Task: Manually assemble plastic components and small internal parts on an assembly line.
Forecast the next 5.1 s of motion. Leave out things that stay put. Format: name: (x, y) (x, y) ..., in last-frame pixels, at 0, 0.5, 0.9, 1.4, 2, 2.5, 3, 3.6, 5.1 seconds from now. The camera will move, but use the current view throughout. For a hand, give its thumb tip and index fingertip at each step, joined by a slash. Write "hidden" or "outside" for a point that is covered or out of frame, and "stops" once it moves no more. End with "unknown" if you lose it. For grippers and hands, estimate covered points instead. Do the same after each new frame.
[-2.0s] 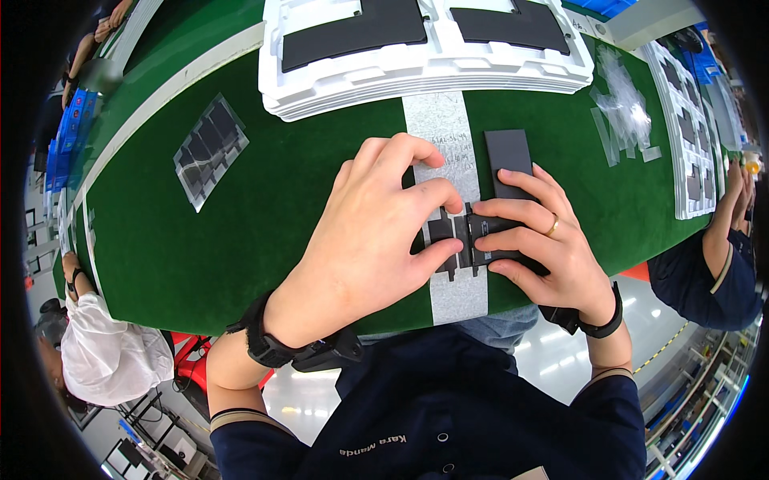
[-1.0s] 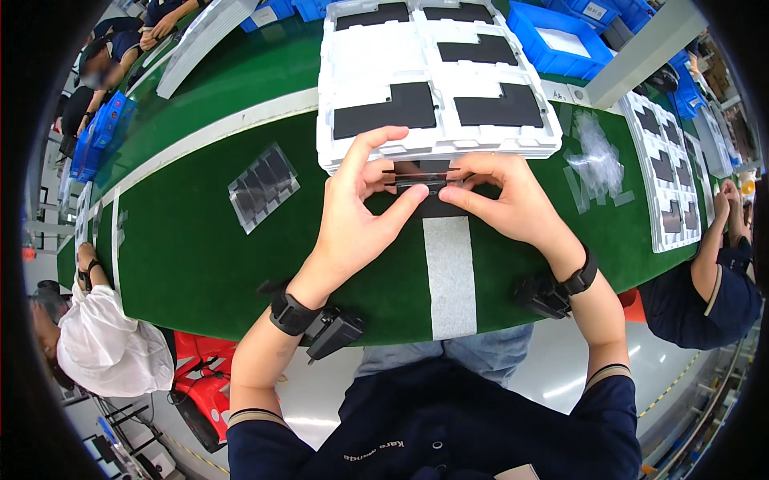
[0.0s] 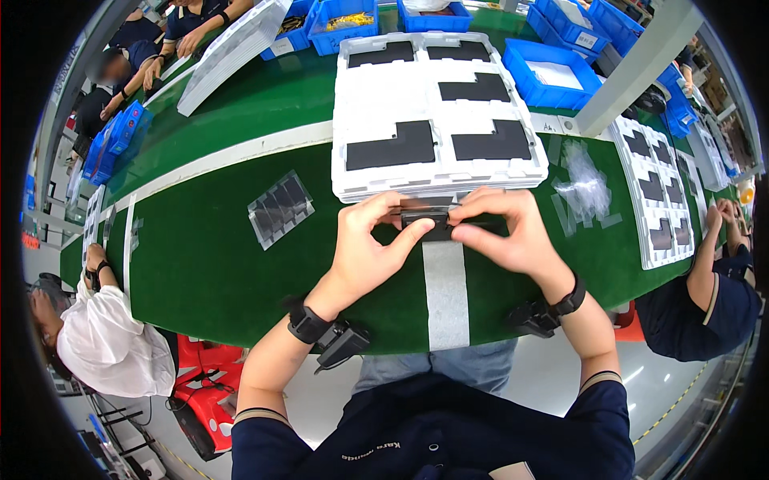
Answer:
black L-shaped plastic casing: (435, 232) (442, 247) (441, 246) (437, 235) (437, 234) (428, 235) (428, 217) (424, 212) (338, 257)
small black film piece with clear backing: (427, 205) (435, 201) (441, 193) (447, 185) (450, 190) (438, 189) (447, 172) (522, 155) (522, 155)
left hand: (424, 223)/(420, 204) (435, 227)/(432, 212) (434, 226)/(426, 207) (421, 214)/(420, 203) (412, 215)/(416, 208) (410, 214)/(405, 204) (409, 209)/(410, 199) (403, 197)/(406, 191) (231, 169)/(242, 111)
right hand: (455, 232)/(454, 217) (449, 221)/(451, 220) (440, 239)/(460, 242) (441, 232)/(461, 232) (437, 232)/(454, 231) (427, 233)/(450, 234) (443, 193)/(443, 195) (459, 177)/(446, 180) (360, 150)/outside

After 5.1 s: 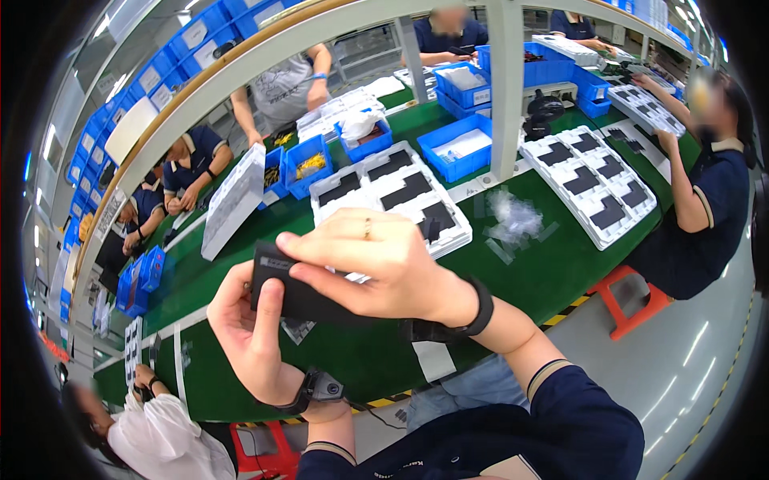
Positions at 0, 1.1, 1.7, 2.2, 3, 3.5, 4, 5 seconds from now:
black L-shaped plastic casing: (306, 298) (327, 277) (329, 294) (328, 217) (346, 223) (340, 216) (354, 215) (350, 218)
left hand: (273, 280)/(271, 264) (312, 265)/(301, 250) (315, 276)/(309, 265) (307, 220)/(308, 187) (300, 223)/(305, 205) (320, 214)/(309, 217) (350, 233)/(335, 223) (287, 213)/(277, 199)
right hand: (303, 268)/(285, 240) (324, 248)/(334, 244) (361, 277)/(352, 265) (355, 218)/(357, 195) (383, 197)/(364, 158) (588, 125)/(582, 72) (545, 323)/(552, 333) (467, 363)/(462, 401)

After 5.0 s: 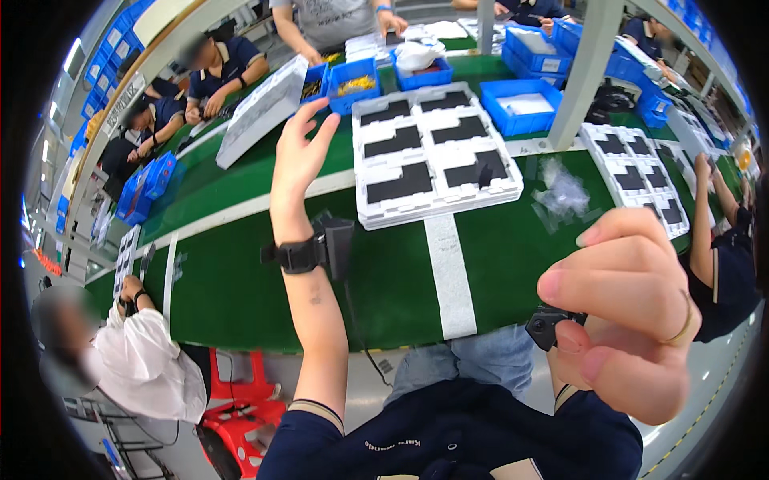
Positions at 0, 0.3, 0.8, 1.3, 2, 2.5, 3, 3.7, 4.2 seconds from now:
left hand: (336, 117)/(325, 102) (321, 115)/(310, 97) (323, 111)/(315, 91) (326, 106)/(318, 86) (320, 114)/(310, 93) (323, 119)/(312, 91) (322, 129)/(305, 98) (327, 130)/(307, 96) (328, 134)/(306, 96)
right hand: (570, 319)/(586, 362) (614, 420)/(622, 410) (586, 437)/(593, 455) (571, 370)/(586, 390) (559, 253)/(593, 293) (553, 234)/(573, 250) (511, 143)/(516, 136) (490, 161)/(496, 145) (483, 165)/(489, 150)

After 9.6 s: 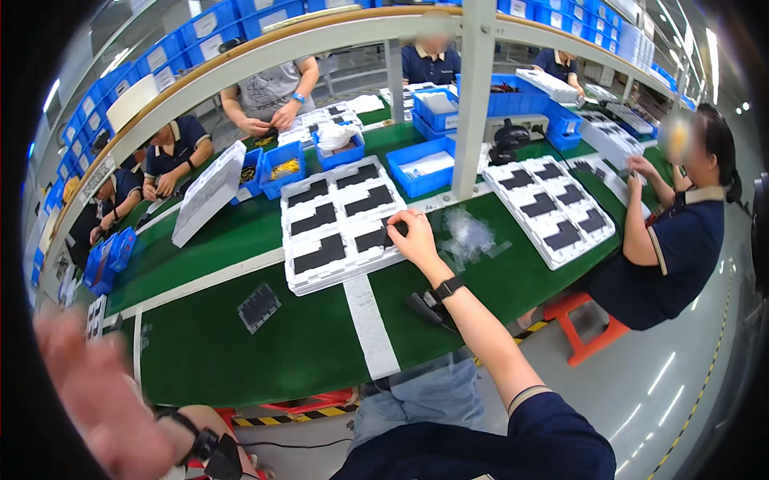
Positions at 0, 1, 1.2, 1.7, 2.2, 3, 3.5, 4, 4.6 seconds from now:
left hand: (139, 414)/(110, 265) (446, 366)/(470, 332) (436, 345)/(457, 325) (407, 266)/(420, 276) (378, 274)/(392, 277) (353, 461)/(379, 418) outside/(481, 477) outside/(538, 422) (544, 439)/(537, 333)
right hand: (389, 229)/(392, 224) (394, 228)/(396, 223) (397, 231)/(399, 227) (394, 227)/(396, 222) (400, 214)/(408, 201) unknown

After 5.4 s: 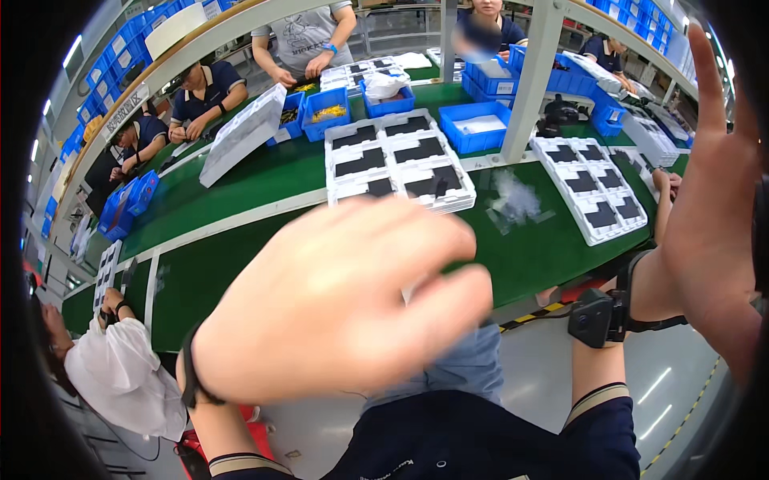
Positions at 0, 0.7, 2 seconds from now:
left hand: (441, 291)/(461, 273) (451, 361)/(458, 329) (205, 205)/(183, 159)

